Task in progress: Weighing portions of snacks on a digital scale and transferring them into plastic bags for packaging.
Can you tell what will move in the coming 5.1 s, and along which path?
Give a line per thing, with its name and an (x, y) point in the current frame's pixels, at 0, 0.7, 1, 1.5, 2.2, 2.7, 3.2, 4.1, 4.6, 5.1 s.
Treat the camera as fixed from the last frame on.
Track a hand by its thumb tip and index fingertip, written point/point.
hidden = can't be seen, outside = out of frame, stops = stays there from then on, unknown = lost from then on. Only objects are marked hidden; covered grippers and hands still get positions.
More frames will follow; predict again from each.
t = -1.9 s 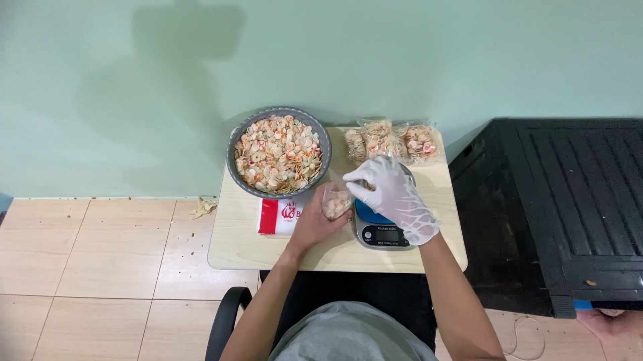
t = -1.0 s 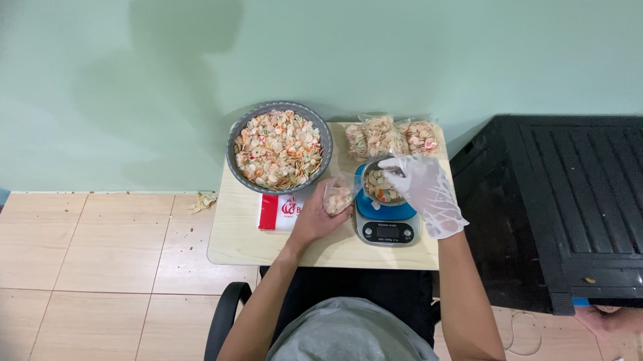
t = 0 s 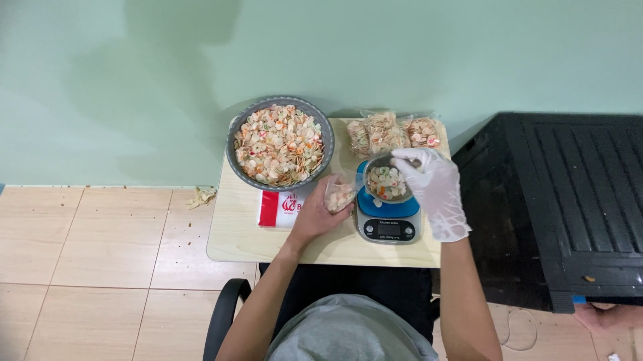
right hand: (393, 161)/(394, 153) (385, 176)/(388, 177) (389, 168)/(394, 170) (374, 165)/(376, 162) (386, 186)/(392, 183) (389, 181)/(395, 180) (356, 180)/(354, 171) (370, 174)/(373, 170) (386, 179)/(395, 173) (372, 175)/(373, 168)

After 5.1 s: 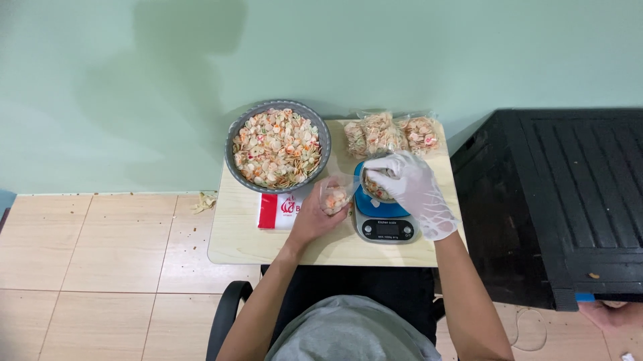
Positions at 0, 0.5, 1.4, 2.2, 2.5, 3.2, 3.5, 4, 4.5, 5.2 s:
right hand: (366, 175)/(367, 168) (375, 181)/(381, 173) (390, 174)/(394, 168) (335, 182)/(337, 177) (392, 174)/(396, 167) (347, 182)/(342, 175) (378, 171)/(381, 163) (380, 170)/(384, 165) (377, 172)/(381, 169) (375, 190)/(376, 180)

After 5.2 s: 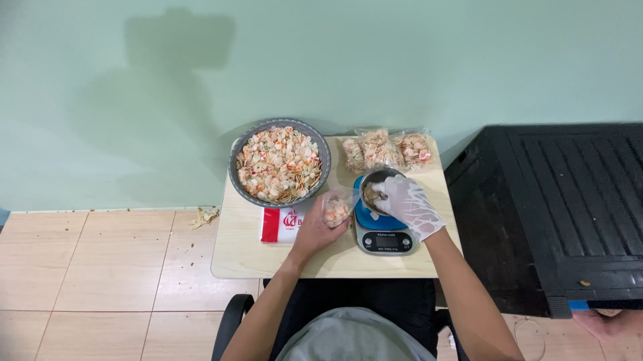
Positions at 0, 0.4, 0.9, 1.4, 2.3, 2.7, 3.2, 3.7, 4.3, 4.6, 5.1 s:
right hand: (375, 203)/(375, 194) (365, 188)/(368, 184) (372, 196)/(376, 185) (360, 187)/(361, 177) (378, 191)/(388, 189) (356, 183)/(352, 180) (373, 200)/(378, 194) (346, 194)/(351, 190) (376, 201)/(380, 197) (353, 187)/(355, 185) (376, 205)/(378, 199)

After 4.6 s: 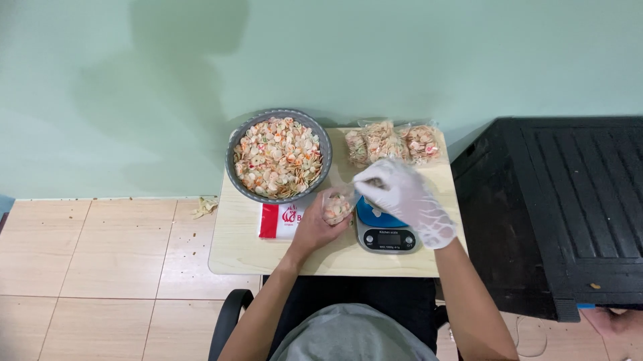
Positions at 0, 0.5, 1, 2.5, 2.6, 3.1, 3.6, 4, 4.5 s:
right hand: (353, 186)/(356, 183) (378, 202)/(380, 195) (368, 184)/(370, 182) (367, 186)/(367, 181) (350, 188)/(348, 184) (385, 194)/(393, 188) (353, 192)/(351, 184) (381, 188)/(387, 184) (361, 182)/(363, 179)

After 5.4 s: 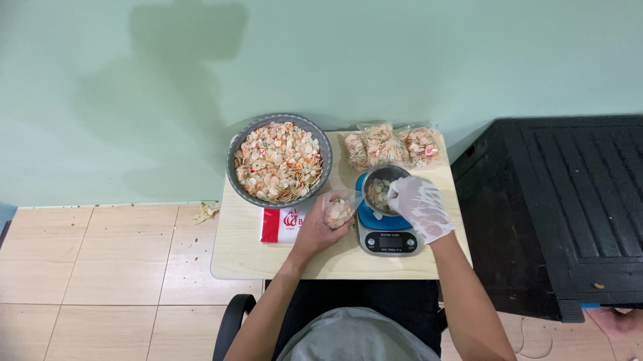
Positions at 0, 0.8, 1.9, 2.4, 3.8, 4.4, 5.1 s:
right hand: (388, 198)/(393, 201) (380, 197)/(380, 193) (373, 199)/(375, 191) (356, 190)/(354, 178) (372, 191)/(375, 184) (376, 178)/(381, 174) (372, 197)/(374, 187)

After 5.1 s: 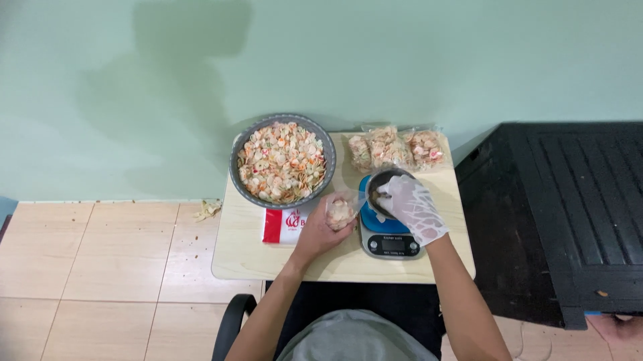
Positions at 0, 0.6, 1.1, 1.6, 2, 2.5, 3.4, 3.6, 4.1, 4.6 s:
right hand: (375, 199)/(377, 189) (348, 194)/(348, 179) (391, 196)/(394, 191) (357, 195)/(355, 187) (390, 192)/(393, 186) (383, 190)/(388, 186) (392, 189)/(399, 187) (391, 192)/(402, 195) (351, 201)/(347, 193) (386, 203)/(393, 205)

